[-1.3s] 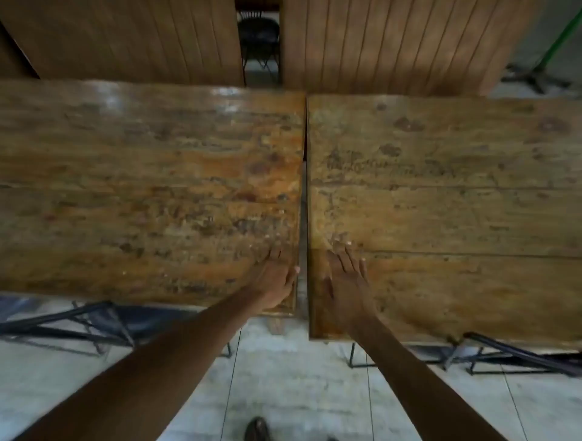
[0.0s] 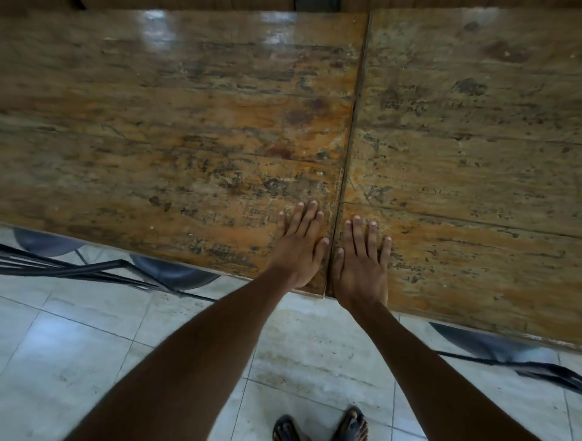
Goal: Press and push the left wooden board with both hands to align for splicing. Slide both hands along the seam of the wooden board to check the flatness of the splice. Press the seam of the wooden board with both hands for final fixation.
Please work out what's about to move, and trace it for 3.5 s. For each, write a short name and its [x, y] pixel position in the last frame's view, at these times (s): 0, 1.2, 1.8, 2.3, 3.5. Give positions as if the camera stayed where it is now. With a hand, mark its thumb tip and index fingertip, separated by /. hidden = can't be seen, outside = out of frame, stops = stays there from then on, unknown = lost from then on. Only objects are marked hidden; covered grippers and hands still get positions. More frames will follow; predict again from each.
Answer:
worn orange-brown wooden table: [155, 141] outside stops
left hand: [326, 240]/[318, 213] outside outside outside outside
right hand: [341, 250]/[351, 223] outside outside outside outside

